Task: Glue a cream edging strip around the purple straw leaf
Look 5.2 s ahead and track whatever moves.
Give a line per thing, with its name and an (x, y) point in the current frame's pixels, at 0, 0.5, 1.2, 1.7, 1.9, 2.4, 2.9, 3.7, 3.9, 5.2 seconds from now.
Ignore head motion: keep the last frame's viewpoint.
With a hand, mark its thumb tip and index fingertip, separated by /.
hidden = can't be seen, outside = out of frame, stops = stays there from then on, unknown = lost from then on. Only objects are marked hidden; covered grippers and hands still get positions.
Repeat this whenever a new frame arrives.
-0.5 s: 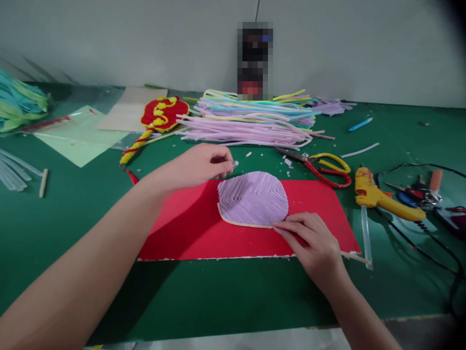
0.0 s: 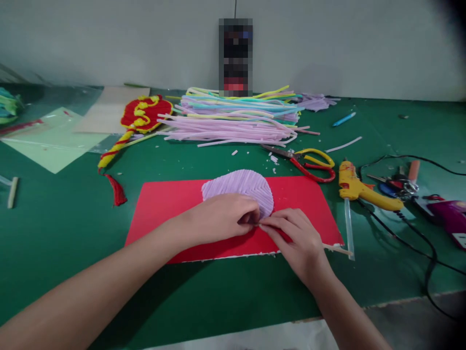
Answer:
purple straw leaf: (240, 190) (239, 189) (247, 196) (237, 199) (231, 198) (231, 196) (234, 198) (206, 174) (218, 183) (231, 194)
cream edging strip: (259, 225) (260, 224) (271, 224) (251, 238) (254, 240) (266, 231) (262, 231) (234, 224) (244, 233) (257, 234)
yellow hot glue gun: (356, 187) (356, 187) (356, 187) (356, 187) (356, 187) (356, 187) (356, 187) (356, 187) (356, 187) (371, 182)
left hand: (251, 224)/(253, 228) (250, 224)/(254, 225) (254, 198)/(256, 199) (222, 185)/(225, 184) (197, 178)/(199, 170) (193, 181)/(196, 182) (202, 187)/(203, 184) (176, 172)/(171, 169) (188, 178)/(183, 173) (207, 191)/(199, 180)
right hand: (266, 226)/(260, 223) (267, 225)/(264, 224) (292, 232)/(289, 228) (268, 244)/(263, 246) (271, 248)/(267, 248) (285, 235)/(279, 233) (274, 236)/(276, 236) (261, 274)/(251, 271) (273, 269)/(255, 250) (369, 191)/(369, 187)

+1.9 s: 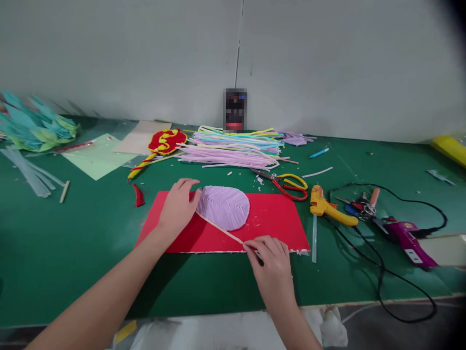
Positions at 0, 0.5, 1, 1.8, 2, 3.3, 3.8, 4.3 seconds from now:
purple straw leaf: (224, 207) (224, 207) (225, 208) (206, 188) (214, 194) (223, 204) (220, 200) (223, 202)
cream edging strip: (237, 239) (246, 232) (245, 234) (222, 223) (230, 234) (240, 236) stops
yellow hot glue gun: (323, 206) (323, 206) (323, 206) (323, 206) (323, 206) (333, 202) (406, 189) hidden
left hand: (199, 190)/(201, 185) (196, 192)/(199, 193) (203, 196)/(203, 195) (186, 184)/(182, 182) (194, 188)/(190, 186) (206, 199)/(201, 192) (201, 193)/(200, 181) (204, 194)/(204, 181)
right hand: (249, 246)/(246, 246) (259, 236)/(256, 236) (253, 237)/(255, 239) (237, 259)/(231, 260) (246, 257)/(236, 245) (332, 209)/(334, 207) (375, 198)/(377, 193) unknown

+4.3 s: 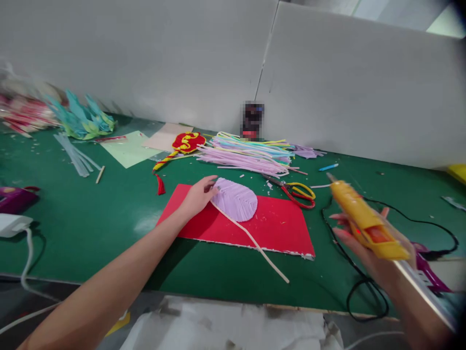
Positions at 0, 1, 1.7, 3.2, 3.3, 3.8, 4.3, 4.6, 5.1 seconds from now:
purple straw leaf: (235, 199) (238, 197) (237, 198) (237, 198) (238, 198) (237, 197) (236, 196) (238, 196) (239, 191)
cream edging strip: (246, 231) (248, 238) (238, 226) (238, 226) (238, 227) (240, 227) (249, 231) (258, 223) (268, 202)
yellow hot glue gun: hidden (270, 247) (266, 249) (267, 250) (267, 250) (271, 252) (294, 226) (296, 211) (305, 212)
left hand: (219, 189)/(220, 178) (238, 216)/(238, 217) (239, 216)/(238, 217) (239, 216)/(238, 217) (239, 216)/(238, 217) (238, 218)/(238, 216) (224, 215)/(243, 209) (236, 208)/(246, 204) (234, 197)/(242, 193)

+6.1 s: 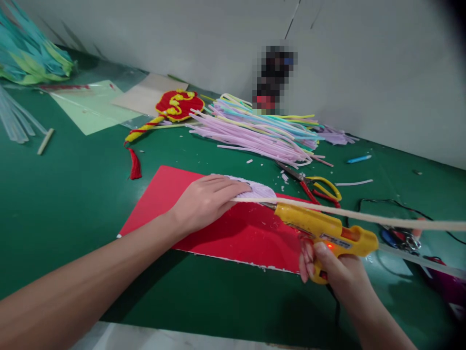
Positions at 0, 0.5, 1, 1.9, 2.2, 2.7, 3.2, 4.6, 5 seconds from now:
purple straw leaf: (250, 190) (251, 190) (251, 191) (248, 203) (248, 203) (248, 203) (248, 203) (268, 200) (272, 202)
cream edging strip: (313, 207) (315, 203) (318, 203) (258, 238) (258, 238) (258, 238) (258, 238) (318, 151) (334, 160)
yellow hot glue gun: (326, 233) (331, 235) (333, 235) (355, 223) (376, 239) (357, 229) (375, 233) (416, 250) (400, 241)
left hand: (240, 197)/(250, 190) (239, 196)/(250, 190) (238, 195)/(249, 190) (378, 306)/(375, 344) (406, 325)/outside (396, 300)/outside (307, 243)/(300, 258) (254, 196)/(254, 197) (260, 200)/(262, 200)
right hand: (309, 240)/(312, 275) (311, 241)/(312, 269) (314, 241)/(315, 269) (349, 240)/(359, 248) (361, 253)/(378, 275) (353, 251)/(350, 245) (344, 235)/(339, 229) (423, 268)/(344, 265) (396, 256)/(334, 260)

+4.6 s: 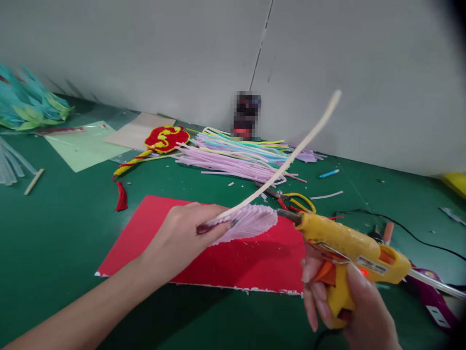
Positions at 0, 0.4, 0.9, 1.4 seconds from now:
cream edging strip: (274, 179) (285, 186) (289, 182) (289, 186)
yellow hot glue gun: (351, 256) (335, 249) (337, 249) (342, 255)
right hand: (355, 271)/(306, 277) (330, 263)/(295, 273) (333, 261)/(299, 270) (338, 267)/(300, 276)

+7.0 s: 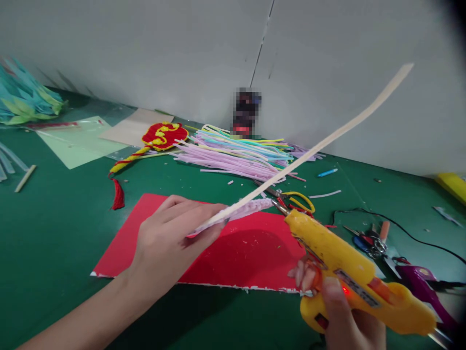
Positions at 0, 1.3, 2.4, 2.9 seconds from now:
purple straw leaf: (239, 212) (209, 226) (208, 217) (209, 216)
cream edging strip: (297, 163) (225, 273) (223, 261) (226, 256)
yellow hot glue gun: (353, 279) (328, 227) (312, 230) (312, 230)
left hand: (219, 217)/(226, 215) (193, 265)/(206, 242) (210, 248)/(213, 251) (210, 248)/(217, 252)
right hand: (313, 282)/(304, 273) (330, 237)/(336, 229) (243, 269)/(226, 262) (250, 261)/(233, 258)

